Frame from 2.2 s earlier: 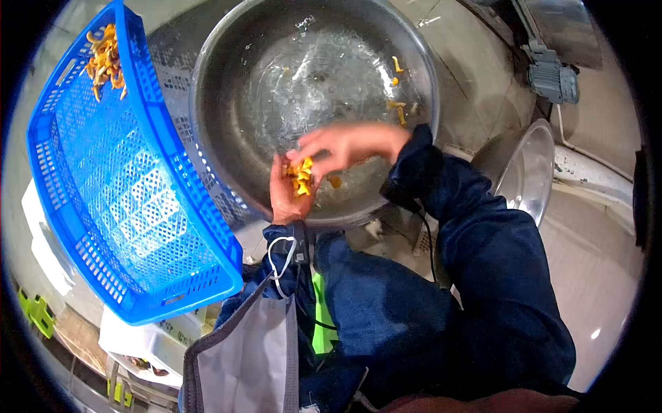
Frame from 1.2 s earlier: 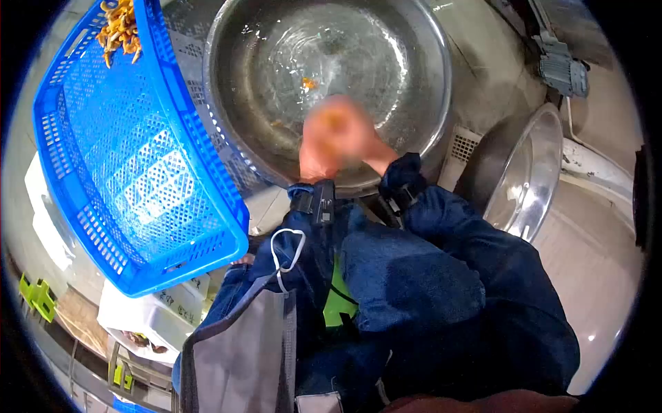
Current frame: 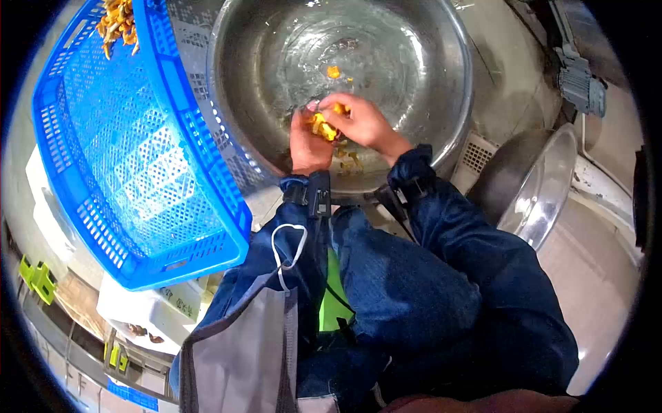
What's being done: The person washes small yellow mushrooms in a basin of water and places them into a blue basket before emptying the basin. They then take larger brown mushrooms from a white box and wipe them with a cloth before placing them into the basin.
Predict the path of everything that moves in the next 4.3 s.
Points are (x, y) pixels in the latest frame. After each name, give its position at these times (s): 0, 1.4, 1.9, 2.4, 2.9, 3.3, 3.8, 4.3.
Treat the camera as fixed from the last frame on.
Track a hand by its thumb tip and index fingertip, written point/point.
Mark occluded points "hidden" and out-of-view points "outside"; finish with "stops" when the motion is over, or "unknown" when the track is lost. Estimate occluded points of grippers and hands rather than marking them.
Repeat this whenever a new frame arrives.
handful of small yellow mushrooms: (324, 126) (305, 129) (315, 141) (321, 147) (297, 181) (301, 179) (299, 176) (308, 144)
left hand: (299, 110)/(316, 103) (274, 114)/(289, 98) (295, 119)/(309, 118) (298, 124)/(316, 128) (267, 162)/(289, 160) (275, 161)/(295, 158) (273, 160)/(292, 152) (281, 121)/(305, 115)
right hand: (326, 114)/(323, 106) (315, 164)/(311, 151) (358, 92)/(348, 97) (324, 95)/(317, 83) (266, 104)/(264, 87) (307, 89)/(298, 90) (296, 171)/(292, 160) (311, 140)/(296, 123)

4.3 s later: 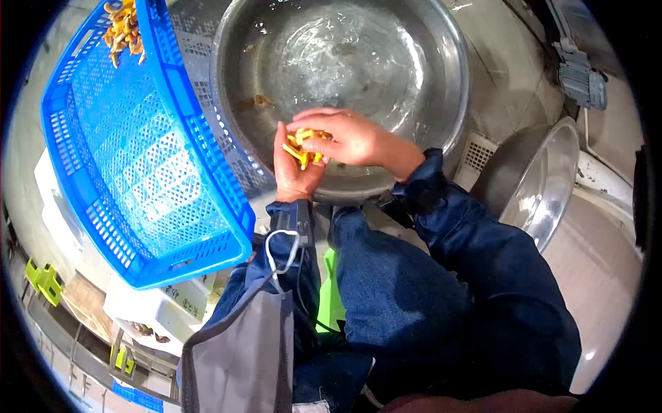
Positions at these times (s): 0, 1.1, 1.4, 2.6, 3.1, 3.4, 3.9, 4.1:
handful of small yellow mushrooms: (307, 147) (306, 151) (311, 146) (304, 137) (295, 139) (293, 139) (285, 133) (161, 69)
left hand: (281, 124)/(304, 118) (276, 135)/(298, 124) (281, 132)/(305, 114) (283, 125)/(299, 119) (271, 126)/(290, 114) (265, 123)/(285, 112) (255, 106)/(281, 104) (123, 51)/(149, 29)
right hand: (309, 141)/(294, 126) (374, 153)/(377, 146) (355, 124)/(352, 125) (312, 103)/(313, 95) (303, 84)/(298, 80) (307, 68)/(304, 60) (330, 120)/(330, 110) (328, 139)/(329, 131)

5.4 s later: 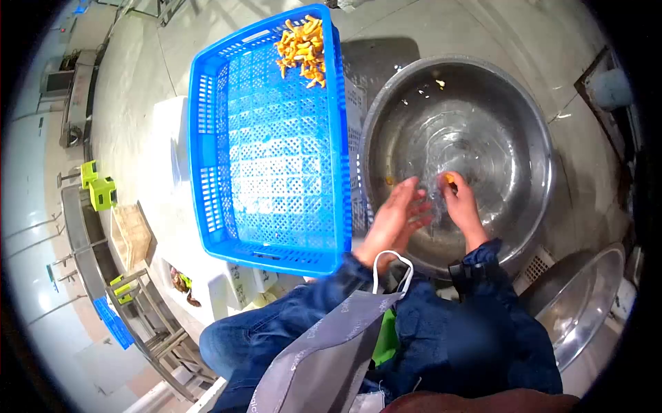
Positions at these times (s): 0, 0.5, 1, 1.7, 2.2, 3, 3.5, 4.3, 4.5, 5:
few small yellow mushroom pieces: (449, 179) (402, 215) (398, 222) (406, 223) (412, 223) (403, 227) (399, 222) (315, 90) (273, 43) hidden
left hand: (407, 182)/(419, 182) (405, 215)/(406, 202) (404, 228)/(404, 212) (405, 213)/(411, 208) (399, 210)/(408, 207) (398, 216)/(406, 213) (395, 216)/(401, 212) (304, 68)/(311, 62) (261, 25)/(271, 26) (301, 44)/(293, 48)
right hand: (440, 180)/(442, 175) (461, 134)/(463, 120) (439, 100)/(440, 79) (429, 195)/(424, 193) (402, 184)/(399, 184) (397, 164)/(398, 161) (387, 205)/(383, 202) (455, 194)/(453, 181) (449, 199)/(446, 183) (451, 199)/(448, 190)

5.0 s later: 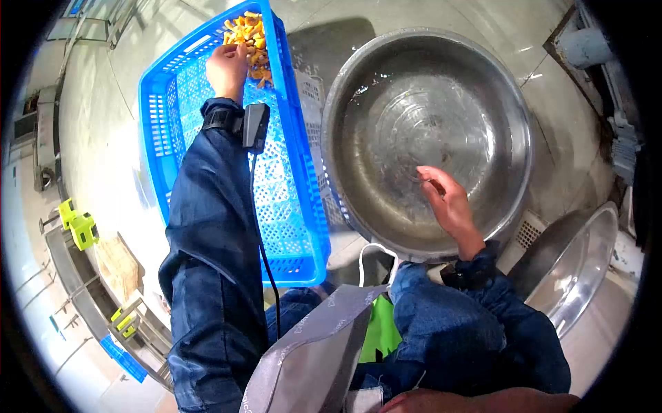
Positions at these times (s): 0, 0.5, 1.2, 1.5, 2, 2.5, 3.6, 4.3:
single yellow mushroom: (247, 51) (318, 114) (390, 196) (390, 196) (299, 126) hidden hidden hidden
cream rubber hose: hidden hidden hidden hidden hidden hidden (528, 378) (504, 382)
left hand: (243, 44)/(236, 49) (302, 108)/(312, 107) (384, 191)/(382, 180) (384, 191)/(384, 181) (290, 123)/(290, 109) (223, 81)/(223, 72) (149, 359)/(140, 337) unknown
right hand: (427, 185)/(423, 175) (424, 176)/(417, 161) (399, 196)/(398, 184) (400, 191)/(404, 183) (412, 199)/(405, 183) (427, 193)/(431, 167) (493, 336)/(499, 325) (450, 402)/(463, 401)

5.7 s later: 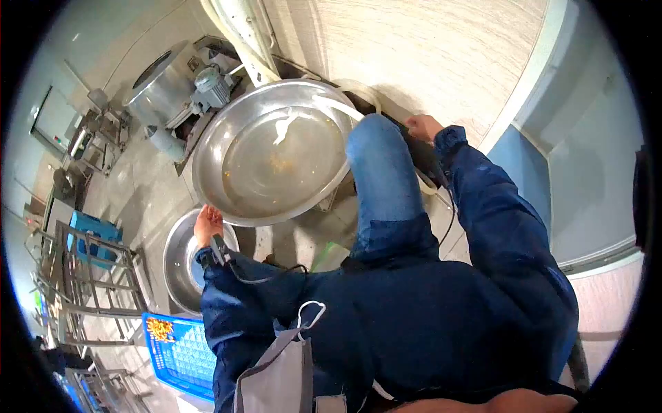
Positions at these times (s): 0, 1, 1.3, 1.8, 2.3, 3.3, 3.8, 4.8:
cream rubber hose: (346, 109) (415, 131) (391, 144) (388, 152) (470, 225) (481, 256) (406, 153) (406, 153)
left hand: (204, 205)/(206, 203) (220, 191)/(221, 189) (217, 194)/(220, 192) (213, 201)/(213, 198) (214, 201)/(216, 198) (218, 199)/(222, 199) (237, 179)/(239, 182) (248, 157)/(244, 153)
right hand: (410, 130)/(407, 121) (423, 146)/(432, 147) (401, 155)/(409, 152) (399, 163)/(407, 152) (476, 205)/(482, 207) (505, 274)/(499, 275) (466, 266)/(459, 268) (294, 172)/(284, 170)

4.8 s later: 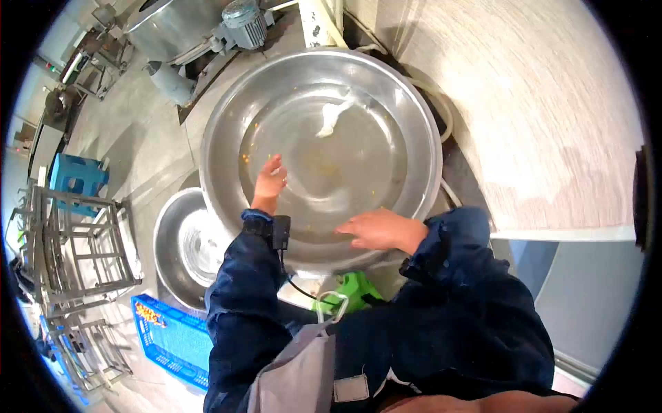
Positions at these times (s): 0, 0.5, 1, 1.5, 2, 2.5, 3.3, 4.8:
wide shallow steel basin: (322, 160) (322, 160) (322, 160) (321, 161) (319, 159) (328, 146) (318, 149) (360, 116)
left hand: (286, 169)/(280, 156) (344, 147)/(343, 137) (358, 201)/(358, 190) (251, 230)/(222, 240) (237, 237)/(233, 238) (230, 191)/(222, 189) (239, 126)/(229, 130) (457, 50)/(439, 55)
right hand: (359, 245)/(343, 230) (382, 188)/(370, 177) (358, 212)/(349, 172) (381, 267)/(368, 247) (376, 254)/(371, 251) (408, 232)/(398, 226) (414, 204)/(405, 194) (450, 200)/(444, 197)

